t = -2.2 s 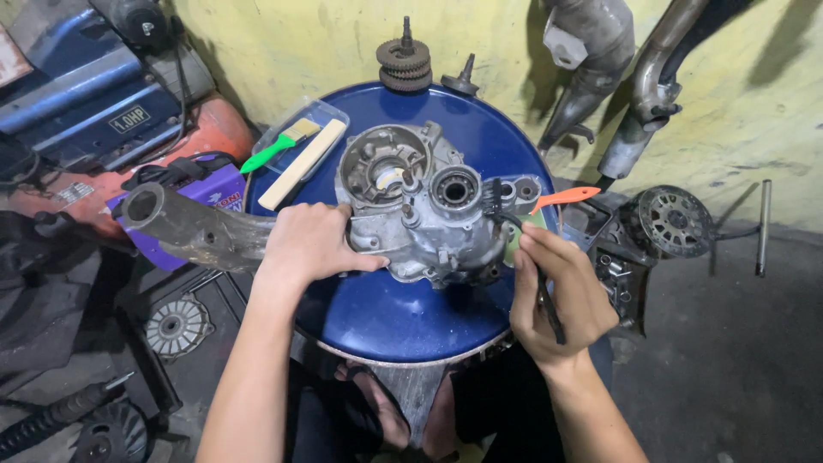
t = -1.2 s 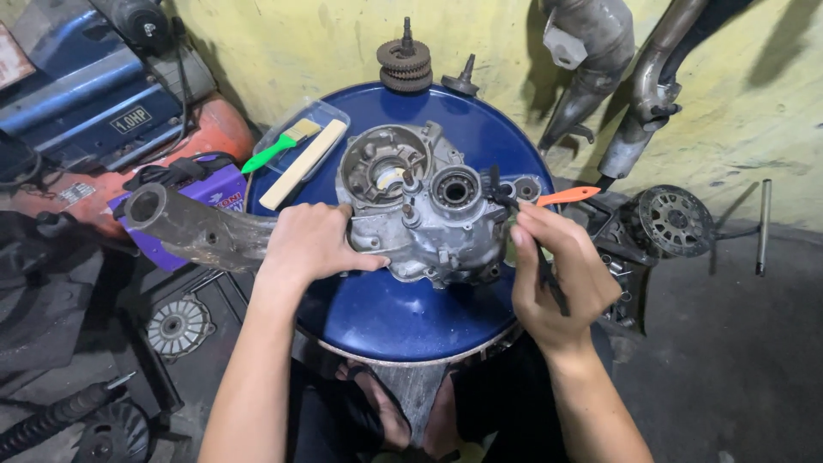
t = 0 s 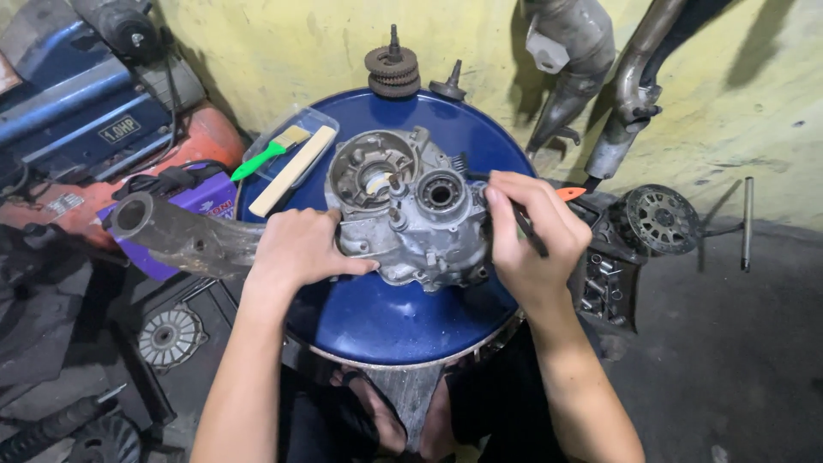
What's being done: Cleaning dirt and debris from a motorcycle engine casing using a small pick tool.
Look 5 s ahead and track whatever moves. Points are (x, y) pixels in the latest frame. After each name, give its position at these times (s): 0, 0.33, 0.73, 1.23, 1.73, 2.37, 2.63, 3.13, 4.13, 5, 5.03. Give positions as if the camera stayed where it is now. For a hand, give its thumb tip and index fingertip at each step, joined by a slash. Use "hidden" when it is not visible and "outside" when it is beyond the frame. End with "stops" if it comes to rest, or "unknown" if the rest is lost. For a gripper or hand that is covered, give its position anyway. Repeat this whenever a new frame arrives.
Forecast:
small black cleaning brush: (505, 199) (519, 195) (526, 243) (519, 247) (509, 205) (533, 248) (530, 249) (510, 201) (506, 253) (504, 275) (504, 275)
right hand: (492, 183)/(488, 188) (504, 178)/(501, 188) (508, 227)/(505, 231) (502, 232)/(502, 232) (499, 191)/(497, 187) (512, 233)/(509, 235) (509, 240)/(508, 239) (493, 184)/(492, 191) (494, 242)/(495, 236) (489, 265)/(490, 263) (488, 267)/(489, 265)

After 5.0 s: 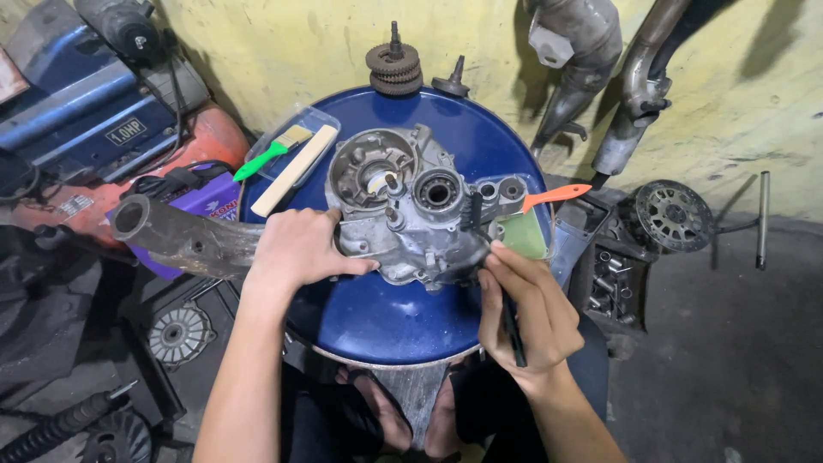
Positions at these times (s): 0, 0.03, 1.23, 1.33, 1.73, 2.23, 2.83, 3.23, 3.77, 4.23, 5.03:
small black cleaning brush: (499, 277) (499, 276) (488, 248) (487, 261) (479, 292) (479, 265) (477, 280) (476, 273) (478, 254) (472, 283) (483, 236)
right hand: (483, 266)/(485, 264) (483, 268)/(484, 266) (477, 240)/(482, 234) (472, 252)/(477, 245) (472, 292)/(477, 279) (470, 258)/(476, 249) (464, 278)/(469, 271) (462, 266)/(471, 258) (466, 248)/(474, 242) (455, 285)/(465, 273) (472, 233)/(478, 225)

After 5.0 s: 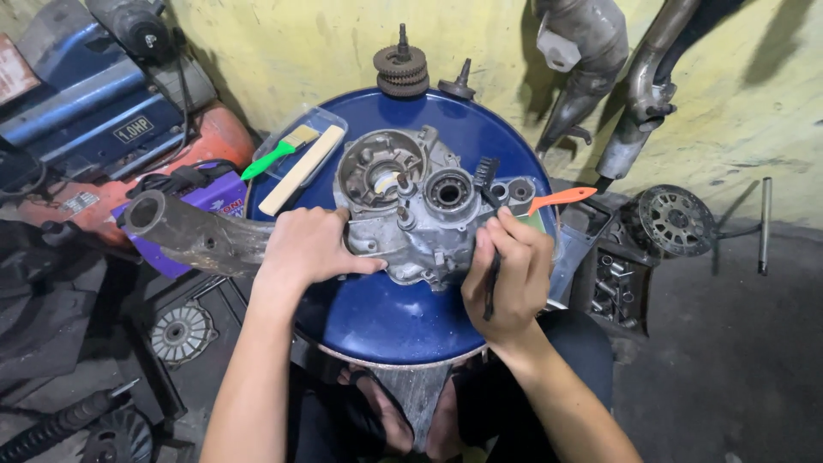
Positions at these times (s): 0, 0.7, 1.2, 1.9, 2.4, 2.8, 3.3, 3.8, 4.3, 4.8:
small black cleaning brush: (495, 235) (477, 296) (491, 259) (487, 283) (487, 266) (492, 246) (488, 282) (489, 261) (492, 259) (492, 283)
right hand: (485, 232)/(490, 225) (460, 297)/(471, 284) (481, 258)/(490, 248) (476, 281)/(482, 272) (472, 259)/(482, 252) (479, 239)/(486, 235) (476, 282)/(483, 272) (474, 257)/(482, 249) (477, 255)/(485, 246) (478, 284)/(488, 273)

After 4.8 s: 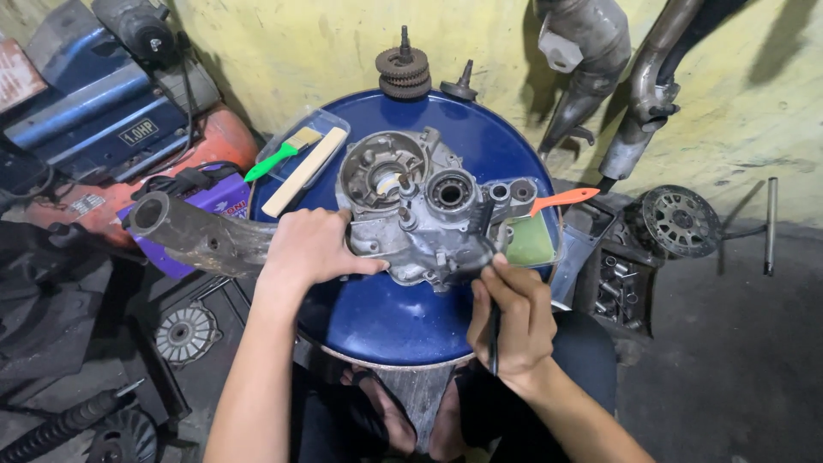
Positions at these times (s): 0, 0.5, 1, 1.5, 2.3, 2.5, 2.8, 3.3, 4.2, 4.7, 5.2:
small black cleaning brush: (494, 283) (490, 254) (487, 276) (492, 290) (517, 216) (539, 190) (560, 216) (568, 216) (527, 158) (572, 194) (531, 164)
right hand: (480, 284)/(490, 273) (473, 254)/(482, 242) (468, 275)/(478, 262) (475, 290)/(482, 279) (505, 207)/(505, 203) (529, 172)/(519, 184) (553, 201)/(541, 204) (547, 195)/(537, 197) (526, 146)/(514, 155) (552, 188)/(549, 194) (518, 159)/(514, 170)

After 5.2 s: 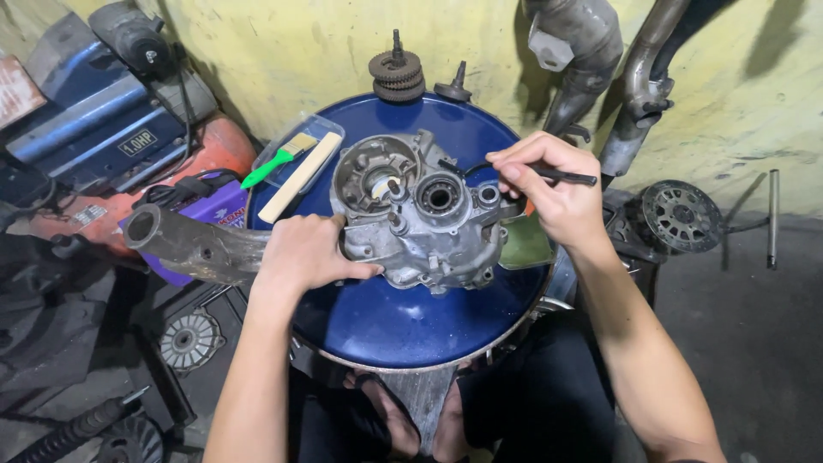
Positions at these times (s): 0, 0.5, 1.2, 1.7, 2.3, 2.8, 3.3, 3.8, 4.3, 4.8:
small black cleaning brush: (517, 166) (537, 175) (513, 183) (503, 251) (485, 241) (491, 251) (496, 269) (494, 211) (492, 265) (499, 280)
right hand: (504, 161)/(500, 171) (514, 175)/(517, 185) (484, 183)/(483, 188) (480, 256)/(474, 242) (462, 246)/(465, 227) (467, 255)/(468, 242) (470, 270)/(473, 260) (472, 202)/(473, 202) (464, 265)/(466, 257) (478, 276)/(483, 263)

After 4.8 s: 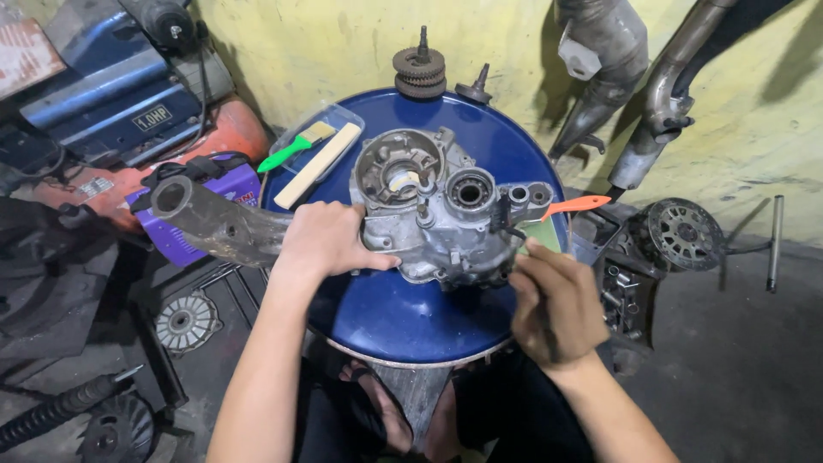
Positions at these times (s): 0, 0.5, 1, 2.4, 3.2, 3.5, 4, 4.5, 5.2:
small black cleaning brush: (532, 277) (537, 225) (544, 277) (526, 277) (519, 261) (523, 241) (512, 293) (526, 259) (575, 215)
right hand: (512, 271)/(516, 259) (525, 219)/(517, 210) (535, 274)/(521, 266) (518, 268)/(509, 261) (508, 258)/(508, 242) (517, 236)/(513, 223) (504, 290)/(496, 278) (513, 253)/(511, 240) (559, 187)/(534, 189)

